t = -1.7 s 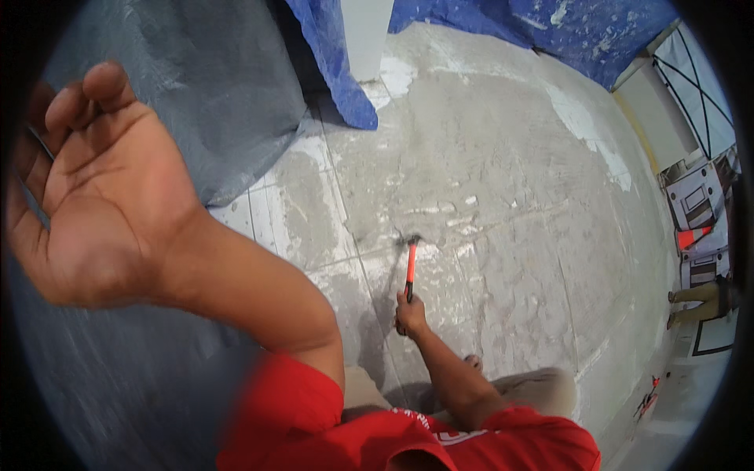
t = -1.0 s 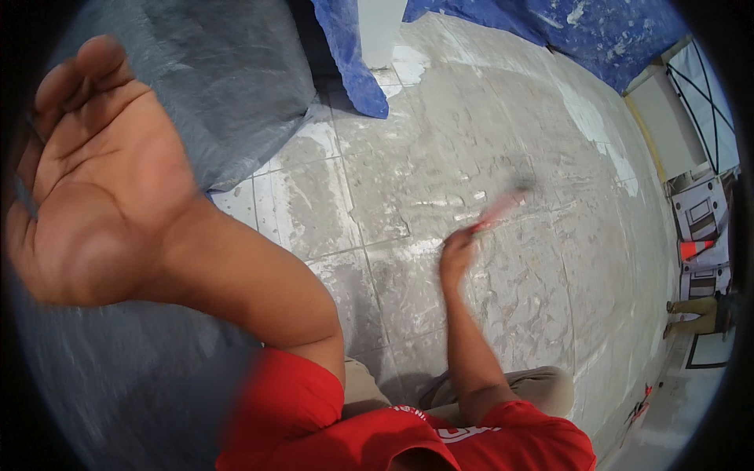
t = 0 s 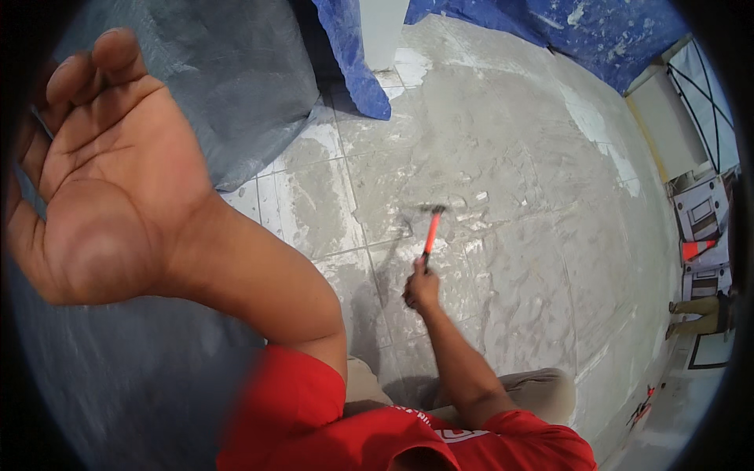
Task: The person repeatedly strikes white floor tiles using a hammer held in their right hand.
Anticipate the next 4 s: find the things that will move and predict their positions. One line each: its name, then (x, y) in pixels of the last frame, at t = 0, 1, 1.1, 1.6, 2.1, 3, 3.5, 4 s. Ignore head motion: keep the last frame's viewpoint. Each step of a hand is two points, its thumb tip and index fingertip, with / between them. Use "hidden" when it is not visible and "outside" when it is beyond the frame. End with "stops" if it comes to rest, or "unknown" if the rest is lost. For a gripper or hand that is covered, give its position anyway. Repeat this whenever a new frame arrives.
claw hammer with orange and black handle: (430, 240) (510, 148) (652, 125) (406, 236) (627, 207) (581, 205) (543, 130) (444, 248)
right hand: (421, 252)/(414, 270) (492, 186)/(482, 202) (606, 134)/(593, 127) (405, 262)/(400, 277) (572, 179)/(548, 191) (529, 196)/(524, 197) (516, 162)/(503, 172) (420, 265)/(418, 274)

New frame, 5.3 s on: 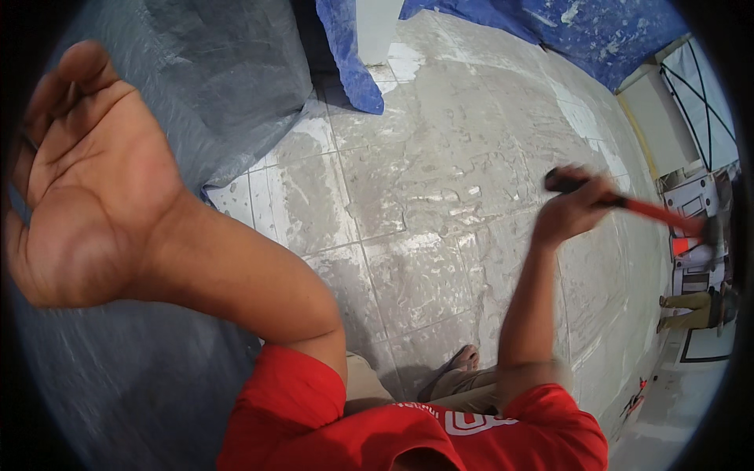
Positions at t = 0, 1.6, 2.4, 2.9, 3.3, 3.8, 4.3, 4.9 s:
claw hammer with orange and black handle: (646, 208) (666, 174) (677, 182) (446, 205) (633, 192) (517, 173) (419, 259) (614, 200)
right hand: (622, 164)/(601, 160) (615, 159)/(602, 153) (625, 167)/(615, 157) (435, 232)/(429, 245) (574, 178)/(568, 174) (498, 197)/(487, 208) (415, 276)/(415, 283) (552, 190)/(552, 185)

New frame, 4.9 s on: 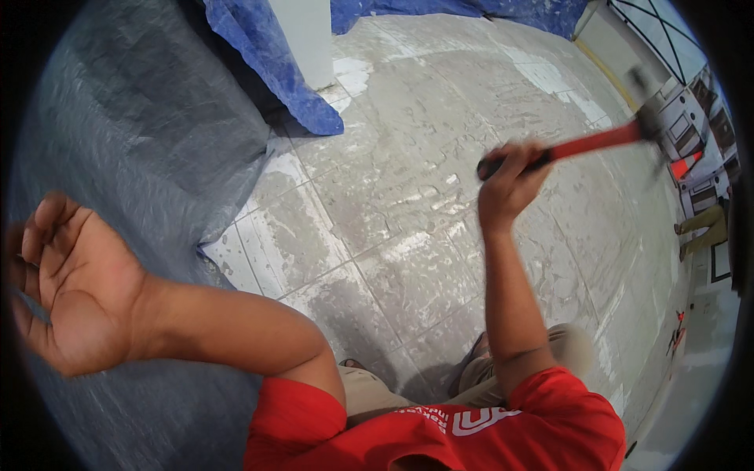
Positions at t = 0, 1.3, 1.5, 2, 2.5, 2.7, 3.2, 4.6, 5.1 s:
claw hammer with orange and black handle: (576, 147) (442, 187) (580, 77) (400, 246) (582, 141) (406, 253) (607, 62) (401, 171) (437, 217)
right hand: (507, 159)/(508, 153) (434, 208)/(431, 224) (533, 104)/(525, 102) (400, 259)/(401, 273) (515, 141)/(509, 140) (408, 267)/(415, 273) (539, 85)/(535, 80) (406, 205)/(405, 220) (419, 239)/(424, 244)

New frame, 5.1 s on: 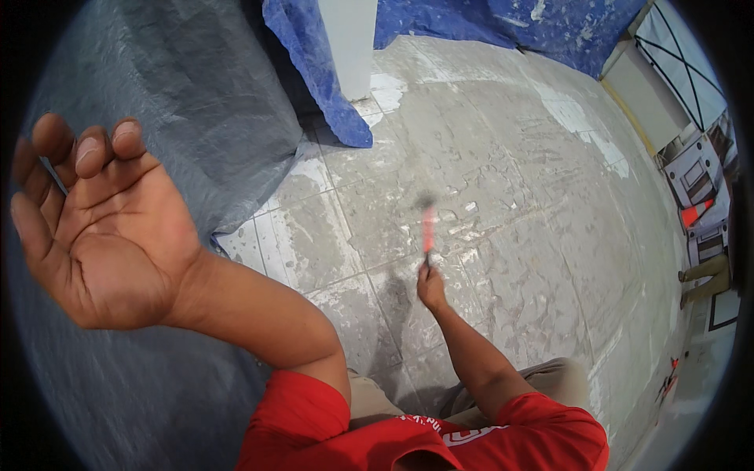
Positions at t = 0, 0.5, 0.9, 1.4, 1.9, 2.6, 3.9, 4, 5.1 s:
claw hammer with orange and black handle: (428, 239) (536, 94) (398, 249) (575, 89) (385, 248) (398, 257) (523, 93) (538, 91) (423, 223)
right hand: (409, 260)/(413, 264) (503, 129)/(492, 125) (393, 263)/(397, 268) (531, 120)/(517, 113) (388, 265)/(383, 277) (395, 271)/(399, 276) (488, 125)/(486, 119) (488, 123)/(489, 117) (416, 251)/(422, 255)

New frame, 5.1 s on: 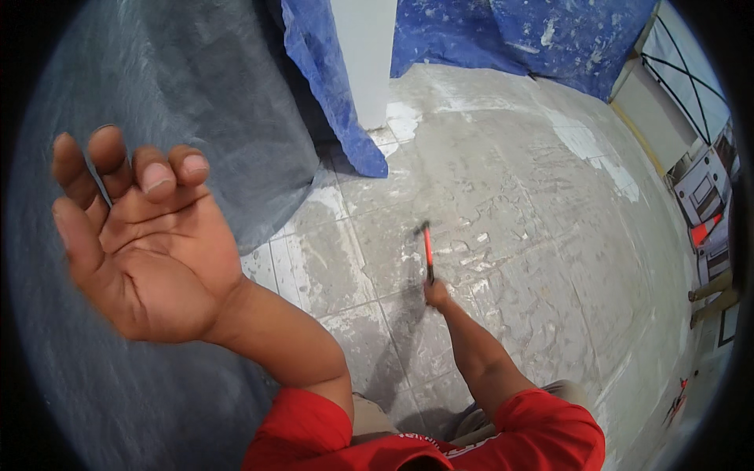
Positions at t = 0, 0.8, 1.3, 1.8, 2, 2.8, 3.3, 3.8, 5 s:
claw hammer with orange and black handle: (429, 254) (484, 205) (458, 177) (392, 267) (401, 250) (385, 274) (515, 183) (420, 213) (450, 217)
left hand: (67, 245)/(76, 146) (81, 244)/(124, 104) (81, 242)/(118, 119) (96, 231)/(133, 108) (91, 231)/(122, 116) (100, 224)/(144, 102) (104, 221)/(143, 110) (89, 236)/(126, 109) (79, 268)/(110, 131)
right hand: (421, 282)/(428, 286) (454, 220)/(460, 217) (448, 208)/(444, 214) (397, 281)/(397, 288) (401, 265)/(399, 280) (382, 288)/(381, 303) (468, 196)/(468, 189) (418, 236)/(413, 250) (429, 236)/(433, 235)

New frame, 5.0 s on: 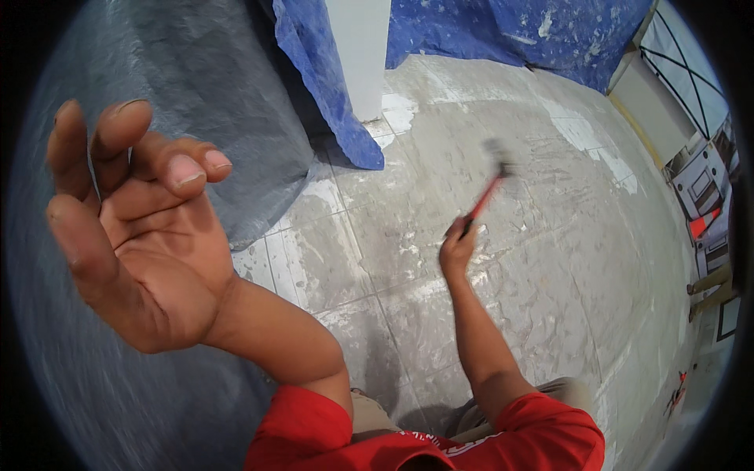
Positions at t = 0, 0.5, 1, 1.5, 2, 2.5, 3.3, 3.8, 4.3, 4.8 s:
claw hammer with orange and black handle: (479, 206) (493, 177) (417, 261) (533, 161) (421, 272) (515, 206) (488, 196) (455, 217) (434, 260) (466, 175)
left hand: (61, 253)/(83, 106) (55, 255)/(72, 115) (66, 244)/(86, 107) (61, 249)/(78, 122) (48, 260)/(61, 125) (55, 260)/(65, 126) (52, 246)/(67, 118) (49, 257)/(57, 126) unknown
right hand: (458, 225)/(462, 224) (480, 202)/(474, 215) (416, 280)/(418, 290) (496, 188)/(494, 182) (420, 292)/(421, 303) (480, 221)/(481, 216) (457, 218)/(461, 215) (448, 242)/(445, 254) (429, 274)/(433, 279) (447, 213)/(445, 213)

